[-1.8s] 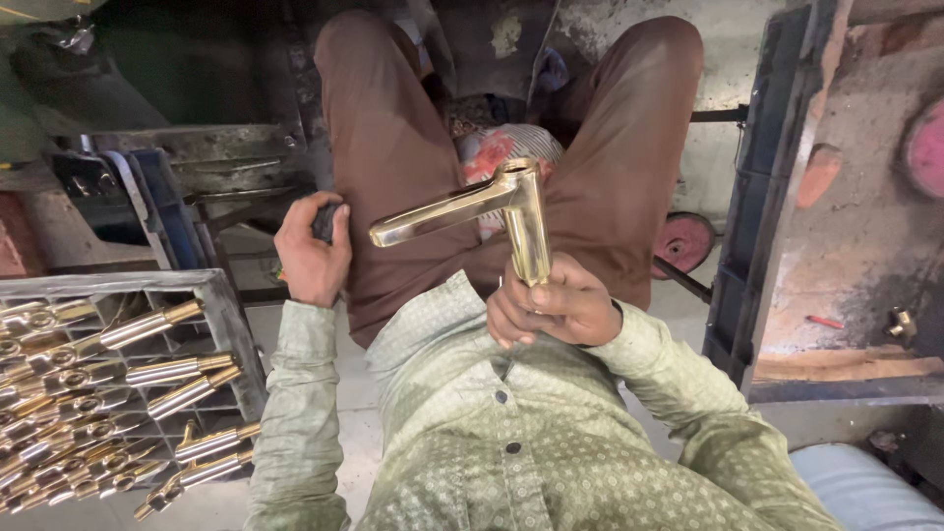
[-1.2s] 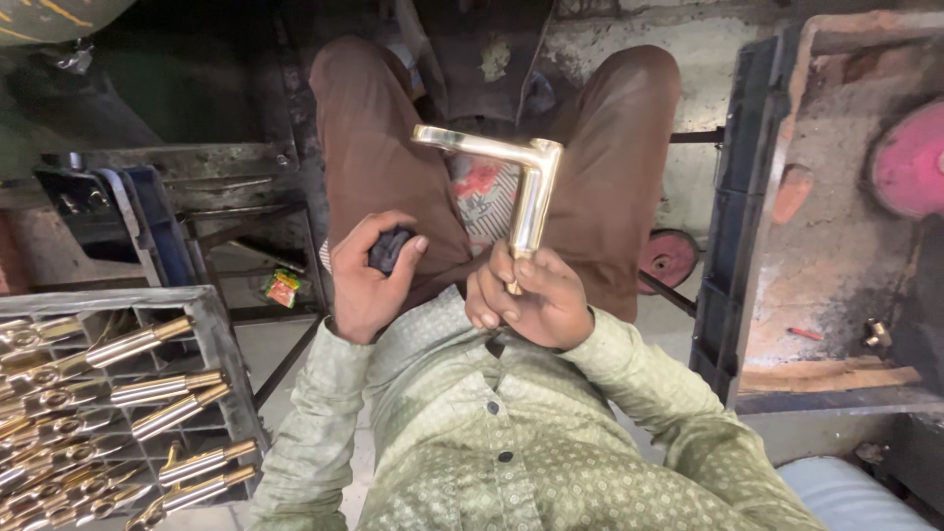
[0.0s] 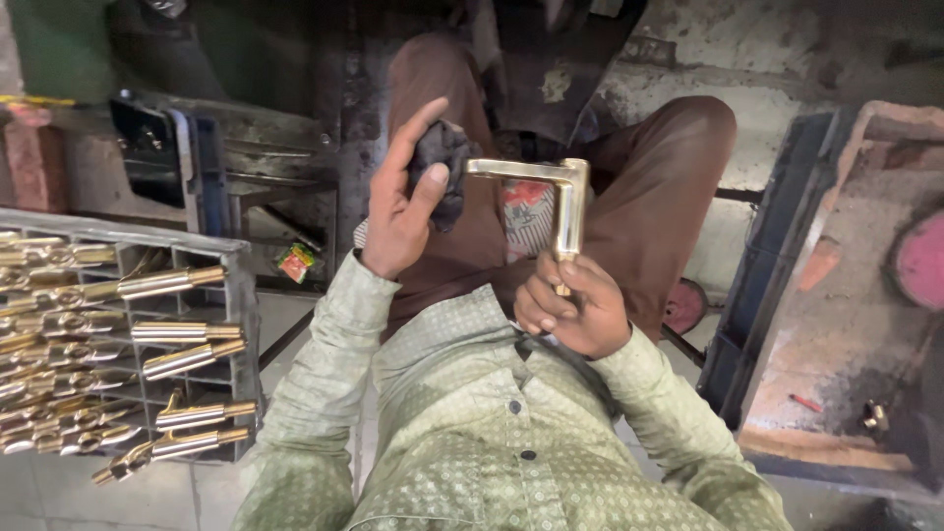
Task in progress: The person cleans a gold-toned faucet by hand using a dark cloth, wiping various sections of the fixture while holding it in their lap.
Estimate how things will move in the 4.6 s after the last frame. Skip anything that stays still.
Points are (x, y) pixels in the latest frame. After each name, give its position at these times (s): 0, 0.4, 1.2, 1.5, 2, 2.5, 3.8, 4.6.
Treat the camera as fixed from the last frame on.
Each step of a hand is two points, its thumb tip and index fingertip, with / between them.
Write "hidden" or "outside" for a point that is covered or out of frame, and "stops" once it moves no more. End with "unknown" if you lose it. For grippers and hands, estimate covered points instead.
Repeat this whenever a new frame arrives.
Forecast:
gold-toned faucet: (568, 186) (562, 186) (565, 160) (546, 95) (541, 57) (534, 61) (543, 131) (550, 199)
dark cloth: (441, 170) (444, 177) (443, 134) (456, 61) (462, 14) (465, 16) (460, 90) (440, 160)
left hand: (445, 169)/(439, 107) (466, 188)/(461, 132) (467, 133)/(473, 98) (473, 53)/(478, 34) (475, 9)/outside (475, 12)/outside (468, 69)/(485, 55) (455, 162)/(469, 110)
right hand: (570, 261)/(563, 286) (567, 255)/(571, 281) (548, 241)/(552, 268) (546, 136)/(552, 160) (540, 86)/(548, 107) (541, 85)/(545, 104) (503, 193)/(492, 211) (507, 279)/(502, 301)

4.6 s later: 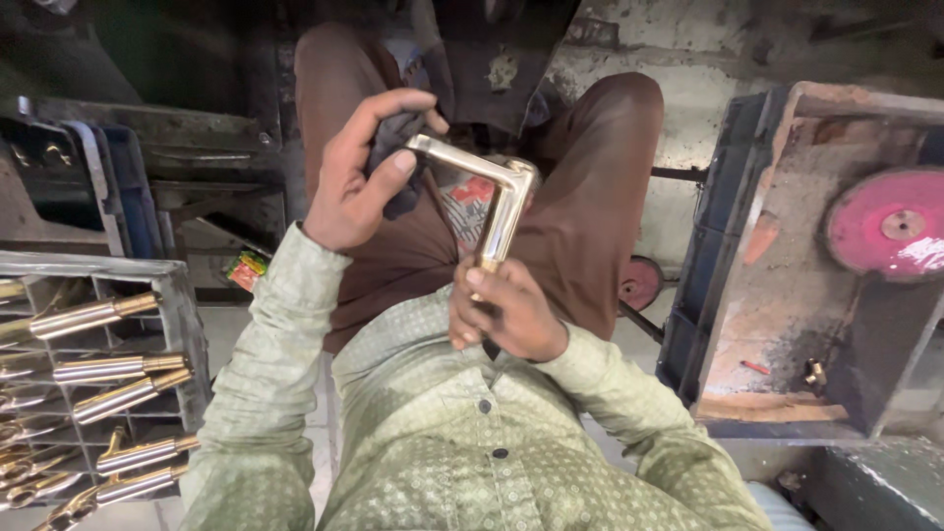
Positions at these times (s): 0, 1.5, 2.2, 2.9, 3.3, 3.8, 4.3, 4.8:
gold-toned faucet: (512, 189) (507, 150) (512, 89) (494, 75) (491, 77) (493, 116) (511, 202) (508, 198)
dark cloth: (397, 155) (458, 181) (461, 127) (456, 111) (454, 112) (454, 143) (464, 225) (465, 214)
left hand: (412, 156)/(423, 102) (474, 132)/(501, 123) (471, 68)/(484, 77) (454, 62)/(462, 75) (454, 65)/(462, 64) (468, 88)/(481, 91) (475, 180)/(507, 159) (482, 180)/(506, 150)
right hand: (475, 272)/(471, 294) (562, 180)/(558, 174) (560, 59)/(559, 107) (537, 60)/(534, 90) (536, 65)/(535, 81) (550, 110)/(539, 155) (592, 183)/(577, 228) (588, 185)/(575, 224)

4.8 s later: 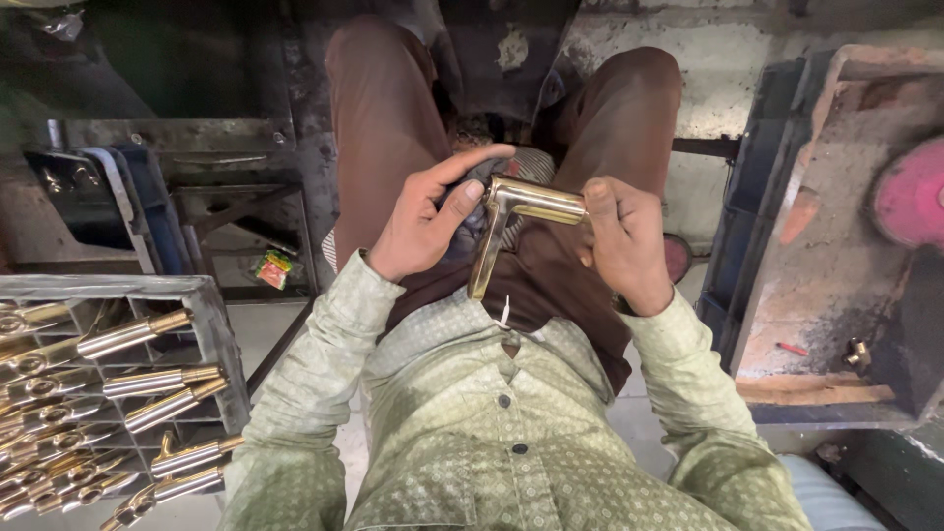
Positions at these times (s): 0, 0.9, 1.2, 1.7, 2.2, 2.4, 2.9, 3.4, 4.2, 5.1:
gold-toned faucet: (512, 198) (524, 61) (519, 72) (506, 93) (513, 71) (504, 62) (474, 187) (515, 192) (532, 189) (425, 308)
dark cloth: (468, 218) (485, 112) (481, 116) (483, 116) (484, 105) (476, 107) (410, 198) (367, 232) (399, 231) (356, 255)
left hand: (482, 184)/(507, 150) (489, 51)/(498, 56) (484, 59)/(494, 75) (478, 59)/(469, 65) (475, 52)/(474, 59) (470, 49)/(480, 56) (439, 155)/(468, 153) (344, 193)/(397, 178) (384, 191)/(425, 160) (331, 225)/(365, 196)
right hand: (596, 180)/(585, 219) (578, 39)/(571, 63) (573, 68)/(569, 81) (563, 75)/(568, 80) (562, 70)/(562, 75) (559, 57)/(558, 70) (523, 240)/(504, 272) (544, 276)/(528, 287) (543, 283)/(525, 282) (490, 292)/(490, 294)

